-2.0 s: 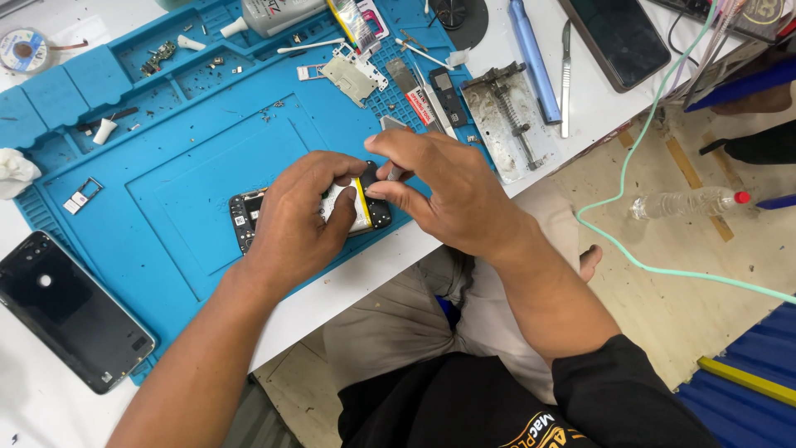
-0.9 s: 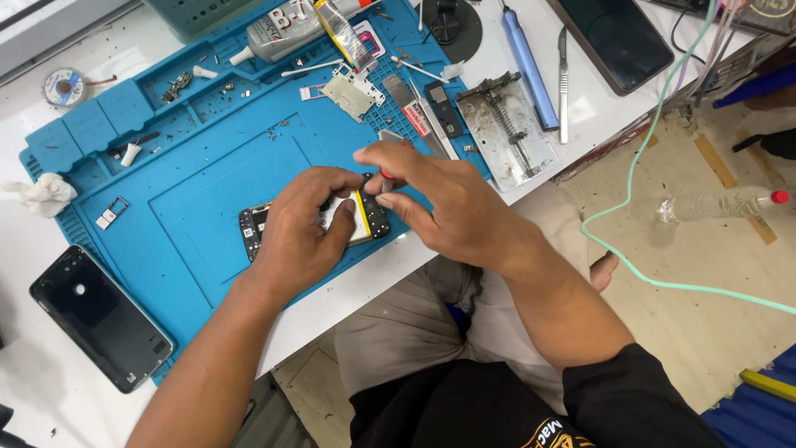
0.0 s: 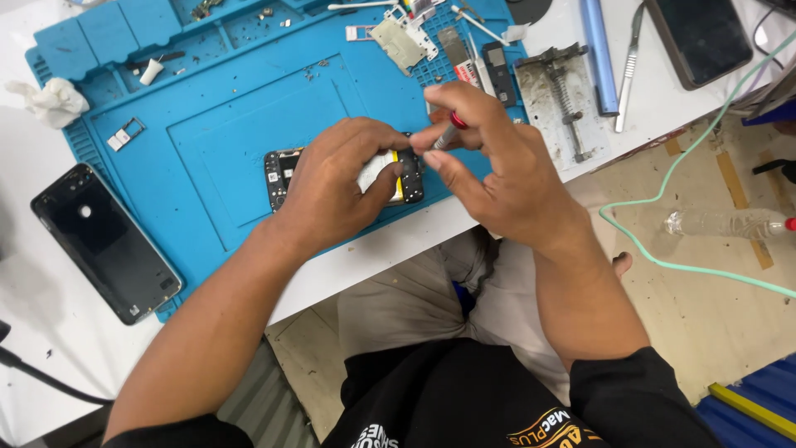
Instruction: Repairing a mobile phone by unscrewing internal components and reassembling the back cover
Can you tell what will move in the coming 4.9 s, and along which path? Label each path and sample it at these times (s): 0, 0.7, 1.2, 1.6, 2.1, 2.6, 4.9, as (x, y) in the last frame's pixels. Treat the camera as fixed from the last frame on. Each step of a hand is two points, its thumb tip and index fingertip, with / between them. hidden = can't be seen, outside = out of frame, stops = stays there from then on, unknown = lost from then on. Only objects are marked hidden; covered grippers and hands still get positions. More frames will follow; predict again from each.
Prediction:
opened phone body with battery: (348, 175) (342, 177) (342, 176) (343, 175) (342, 175) (341, 176) (295, 200)
silver screwdriver with red cap: (446, 134) (459, 121) (467, 113) (476, 110) (473, 113) (469, 119) (424, 147)
left hand: (395, 162)/(408, 143) (414, 175)/(405, 169) (398, 159)/(394, 158) stops
right hand: (430, 154)/(433, 95) (427, 137)/(469, 63) (436, 119)/(489, 57) (445, 114)/(505, 54) (445, 116)/(498, 60) (443, 124)/(493, 70) (409, 154)/(420, 111)

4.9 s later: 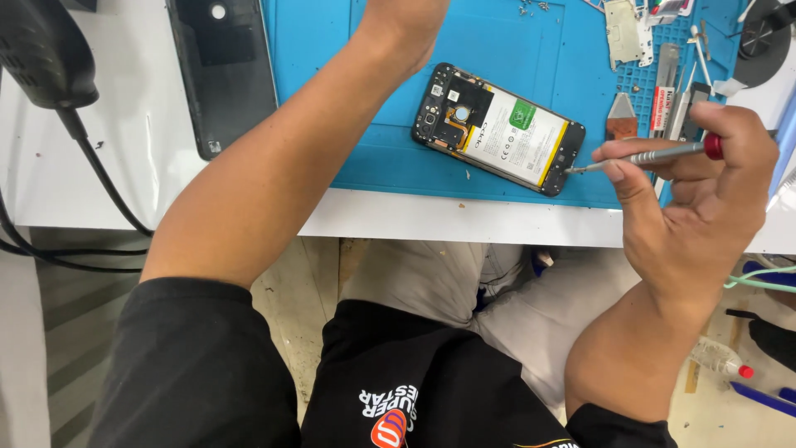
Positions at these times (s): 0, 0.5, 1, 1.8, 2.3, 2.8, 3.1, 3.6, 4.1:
silver screwdriver with red cap: (653, 156) (651, 154) (692, 143) (669, 106) (670, 106) (681, 99) (685, 97) (679, 104) (680, 97)
right hand: (615, 152)/(697, 119) (616, 145)/(698, 115) (697, 137)/outside (664, 94)/(751, 88) (662, 94)/(746, 89) (694, 99)/(779, 103) (699, 100)/(791, 106) (680, 91)/(774, 96) (682, 76)/(786, 74)

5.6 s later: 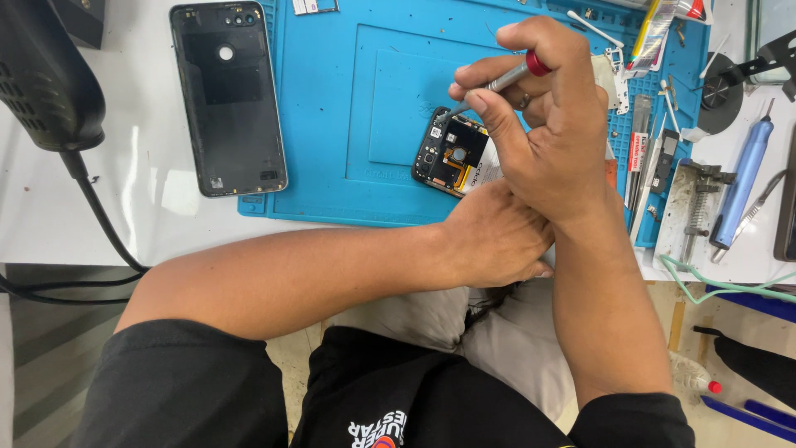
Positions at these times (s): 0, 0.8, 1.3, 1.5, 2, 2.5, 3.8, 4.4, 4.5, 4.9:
opened phone body with battery: (479, 165) (475, 165) (470, 167) (472, 167) (470, 163) (487, 163) (483, 160) (495, 163) (491, 166) (491, 159)
silver screwdriver with red cap: (500, 83) (489, 64) (489, 70) (490, 71) (541, 94) hidden hidden hidden hidden hidden
left hand: (548, 266)/(558, 216) (551, 268)/(563, 216) (544, 258)/(544, 228) (554, 257)/(583, 208) (557, 263)/(588, 211) (552, 266)/(597, 191) (546, 266)/(591, 195) (565, 355)/(530, 312) (570, 364)/(530, 315) (618, 195)/(537, 184)
right hand: (474, 89)/(505, 43) (462, 83)/(496, 9) (463, 88)/(495, 9) (463, 90)/(496, 14) (531, 95)/(548, 51) outside/(775, 6) outside (495, 208)/(517, 135) (490, 211)/(514, 140) (494, 209)/(518, 142)

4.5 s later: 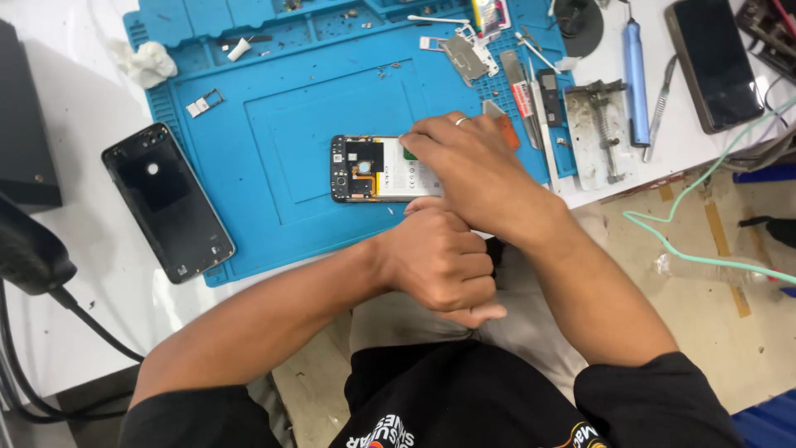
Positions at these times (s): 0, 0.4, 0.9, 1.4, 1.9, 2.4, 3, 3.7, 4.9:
opened phone body with battery: (403, 169) (407, 163) (402, 141) (394, 103) (334, 108) (341, 115) (351, 115) (313, 110) (328, 116)
light blue phone back cover with black inside: (168, 203) (168, 203) (168, 203) (168, 203) (168, 203) (168, 203) (170, 192) (400, 88) (413, 101)
left hand: (504, 311)/(463, 283) (454, 162)/(401, 178) (326, 66)/(304, 33) (394, 135)/(402, 79) (353, 119)/(375, 75) (350, 107)/(372, 69) (360, 108)/(383, 73) (269, 74)/(354, 56) (384, 122)/(379, 98)
right hand: (413, 207)/(404, 143) (418, 204)/(409, 143) (406, 187)/(425, 115) (391, 160)/(437, 101) (365, 175)/(392, 131) (172, 276)/(144, 273) (186, 258)/(163, 270) (466, 172)/(460, 122) (393, 210)/(460, 125)

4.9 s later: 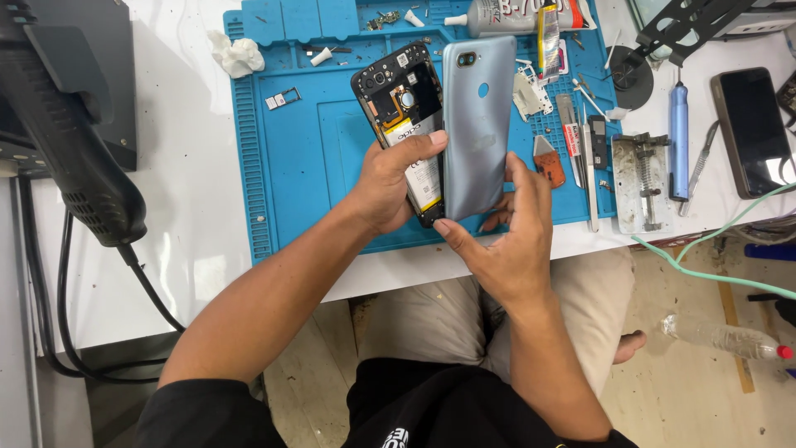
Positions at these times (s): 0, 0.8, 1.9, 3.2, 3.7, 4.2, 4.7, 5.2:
opened phone body with battery: (405, 128) (398, 138) (410, 129) (414, 113) (408, 109) (410, 112) (412, 114) (414, 125)
light blue phone back cover with black inside: (476, 127) (428, 129) (414, 127) (415, 112) (400, 111) (399, 113) (402, 115) (402, 125)
left hand: (458, 141)/(454, 120) (361, 93)/(451, 114) (401, 112)/(439, 100) (396, 88)/(442, 95) (367, 77)/(394, 100) (372, 77)/(401, 112) (416, 109)/(407, 99) (420, 138)/(405, 123)
right hand: (441, 224)/(517, 155) (427, 223)/(471, 157) (434, 223)/(475, 152) (430, 192)/(425, 177) (414, 195)/(412, 196) (435, 189)/(438, 214) (440, 202)/(435, 223) (427, 223)/(440, 250)

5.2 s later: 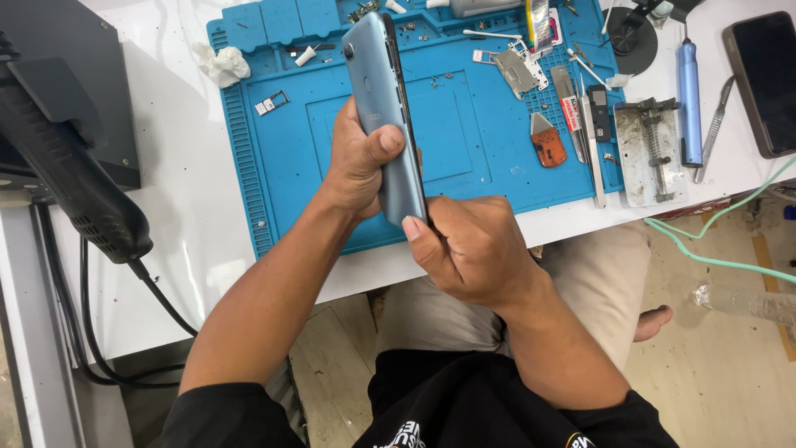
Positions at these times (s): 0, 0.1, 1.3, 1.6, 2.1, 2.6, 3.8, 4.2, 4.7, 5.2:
opened phone body with battery: (394, 119) (396, 127) (394, 151) (395, 149) (456, 139) (465, 145) (450, 177) (451, 182) (450, 193) (453, 194)
light blue phone back cover with black inside: (383, 121) (386, 128) (385, 151) (387, 150) (461, 139) (472, 144) (450, 179) (451, 186) (450, 196) (453, 196)
left hand: (402, 132)/(389, 118) (399, 138)/(395, 122) (378, 171)/(394, 130) (388, 163)/(396, 128) (450, 181)/(420, 49) (457, 187)/(417, 55) (414, 169)/(407, 176) (402, 169)/(405, 189) (423, 184)/(409, 189) (402, 177)/(409, 202)
right hand: (414, 218)/(433, 243) (409, 227)/(430, 244) (380, 262)/(408, 248) (387, 254)/(409, 244) (481, 179)/(450, 176) (488, 173)/(450, 178) (476, 182)/(484, 167) (467, 187)/(476, 179) (461, 199)/(463, 182) (461, 202)/(459, 185)

